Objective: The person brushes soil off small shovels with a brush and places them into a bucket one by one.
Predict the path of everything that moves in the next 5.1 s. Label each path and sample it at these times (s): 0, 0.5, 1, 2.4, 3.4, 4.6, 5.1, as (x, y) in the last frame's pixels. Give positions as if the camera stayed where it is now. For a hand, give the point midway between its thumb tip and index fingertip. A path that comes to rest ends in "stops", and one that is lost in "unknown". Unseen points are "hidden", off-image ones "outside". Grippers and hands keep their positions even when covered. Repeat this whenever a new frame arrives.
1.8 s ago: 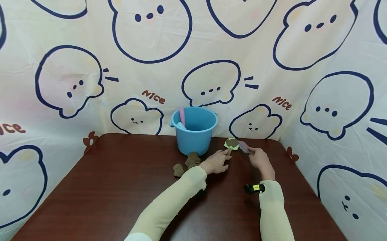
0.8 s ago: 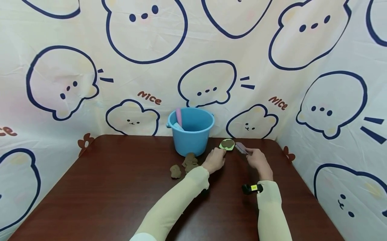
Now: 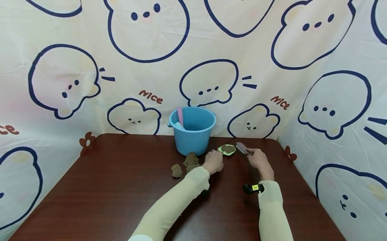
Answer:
green shovel with wooden handle: (226, 150) (226, 152) (224, 154) (205, 152) (192, 148) (184, 154) (183, 155)
pink scrub brush: (242, 149) (242, 148) (244, 148) (238, 140) (207, 141) (190, 152) (190, 153)
left hand: (216, 161) (216, 161) (212, 160) (194, 158) (180, 153) (175, 157) (173, 157)
right hand: (244, 152) (244, 152) (246, 152) (239, 142) (208, 144) (191, 157) (191, 157)

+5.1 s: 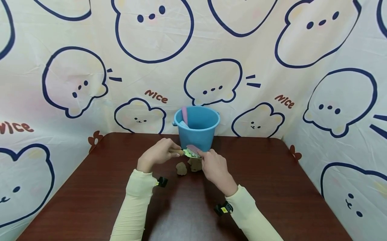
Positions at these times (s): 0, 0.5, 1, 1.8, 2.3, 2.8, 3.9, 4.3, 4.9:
pink scrub brush: (195, 151) (197, 150) (200, 150) (191, 145) (191, 148) (195, 148) (199, 148) (202, 149) (203, 151)
left hand: (178, 155) (176, 154) (175, 155) (175, 154) (175, 153) (173, 152) (171, 153) (169, 152) (168, 152)

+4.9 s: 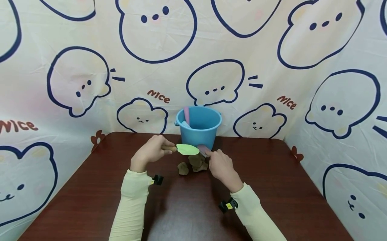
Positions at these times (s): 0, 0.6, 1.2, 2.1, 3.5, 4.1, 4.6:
green shovel with wooden handle: (183, 149) (186, 151) (185, 152) (185, 147) (188, 142) stops
pink scrub brush: (205, 151) (196, 147) (191, 149) (202, 146) (195, 155) (189, 153) (189, 152)
left hand: (170, 151) (174, 152) (174, 152) (172, 149) (174, 145) stops
right hand: (204, 157) (196, 153) (190, 156) (201, 152) (198, 160) (190, 158) (191, 157)

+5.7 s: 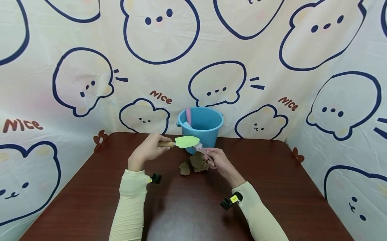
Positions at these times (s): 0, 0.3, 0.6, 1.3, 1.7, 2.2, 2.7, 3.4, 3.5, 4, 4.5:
green shovel with wooden handle: (182, 142) (180, 142) (182, 141) (191, 142) (190, 142) (189, 142) (184, 141) (180, 140) (182, 141) (190, 144) (188, 143)
pink scrub brush: (201, 149) (204, 148) (201, 150) (191, 153) (193, 152) (195, 152) (200, 150) (203, 147) (200, 149) (192, 154) (196, 153)
left hand: (167, 146) (165, 145) (167, 145) (177, 145) (176, 146) (174, 145) (169, 145) (165, 144) (167, 144) (175, 147) (173, 147)
right hand: (200, 151) (202, 149) (199, 152) (193, 157) (194, 156) (195, 155) (197, 151) (201, 149) (198, 151) (193, 158) (196, 155)

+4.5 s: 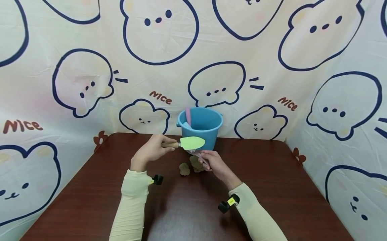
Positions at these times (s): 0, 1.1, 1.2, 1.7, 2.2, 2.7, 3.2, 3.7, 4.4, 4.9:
green shovel with wooden handle: (187, 143) (176, 141) (173, 141) (167, 136) (168, 131) (178, 122) (183, 119) (188, 116) (197, 119) (199, 127)
pink scrub brush: (196, 153) (200, 148) (199, 147) (205, 151) (226, 149) (238, 146) (243, 144) (242, 147) (237, 151) (236, 151)
left hand: (173, 147) (160, 145) (157, 144) (151, 141) (153, 136) (165, 129) (170, 125) (178, 120) (190, 119) (193, 123)
right hand: (196, 156) (199, 150) (199, 151) (209, 153) (227, 150) (240, 147) (245, 145) (241, 149) (234, 154) (234, 156)

